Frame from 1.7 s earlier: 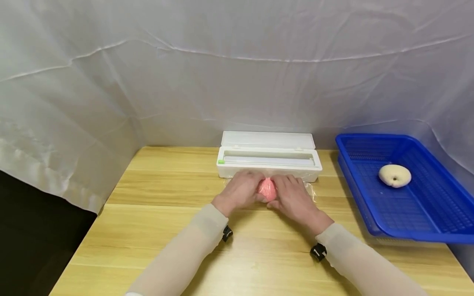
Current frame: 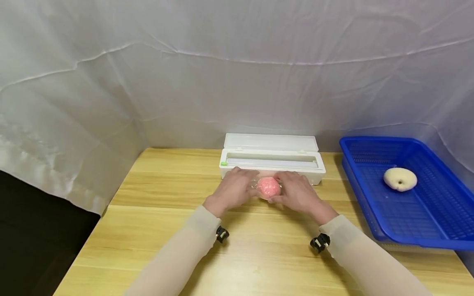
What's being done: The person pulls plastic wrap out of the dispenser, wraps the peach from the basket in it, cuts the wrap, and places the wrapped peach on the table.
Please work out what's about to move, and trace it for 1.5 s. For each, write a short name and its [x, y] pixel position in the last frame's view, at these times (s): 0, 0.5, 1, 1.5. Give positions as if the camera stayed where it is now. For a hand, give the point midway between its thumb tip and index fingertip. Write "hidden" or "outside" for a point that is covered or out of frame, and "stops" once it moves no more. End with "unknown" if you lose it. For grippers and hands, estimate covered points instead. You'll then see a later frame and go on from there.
clear plastic wrap sheet: [267, 187] [259, 188] [251, 190] [251, 190]
left hand: [260, 182] [226, 165] [232, 162] unknown
right hand: [272, 189] [268, 186] [245, 168] unknown

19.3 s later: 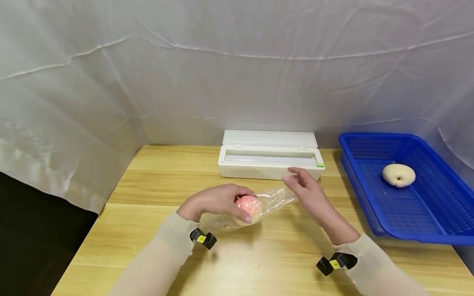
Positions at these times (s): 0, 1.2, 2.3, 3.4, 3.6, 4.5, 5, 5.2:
pink and cream peach: hidden [254, 205] [261, 203] [261, 206] [263, 209] [270, 211] [270, 195] [266, 193]
clear plastic wrap sheet: hidden [257, 204] [261, 203] [268, 200] [269, 203] [270, 210] [270, 190] [268, 184]

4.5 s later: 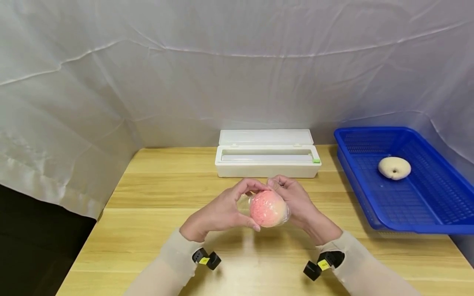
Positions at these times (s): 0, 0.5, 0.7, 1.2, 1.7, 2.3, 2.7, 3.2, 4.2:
pink and cream peach: [267, 209] [267, 194] [263, 191] [261, 192] [259, 194] [252, 193] [248, 191] [246, 191] [251, 187]
clear plastic wrap sheet: [268, 208] [267, 189] [265, 182] [261, 177] [257, 182] [252, 185] [248, 186] [246, 187] [251, 184]
left hand: [265, 209] [257, 193] [261, 192] [268, 189] [257, 179] [256, 179] [250, 177] [248, 177] [249, 182]
right hand: [267, 184] [271, 175] [271, 174] [263, 176] [263, 174] [256, 181] [250, 187] [250, 192] [254, 186]

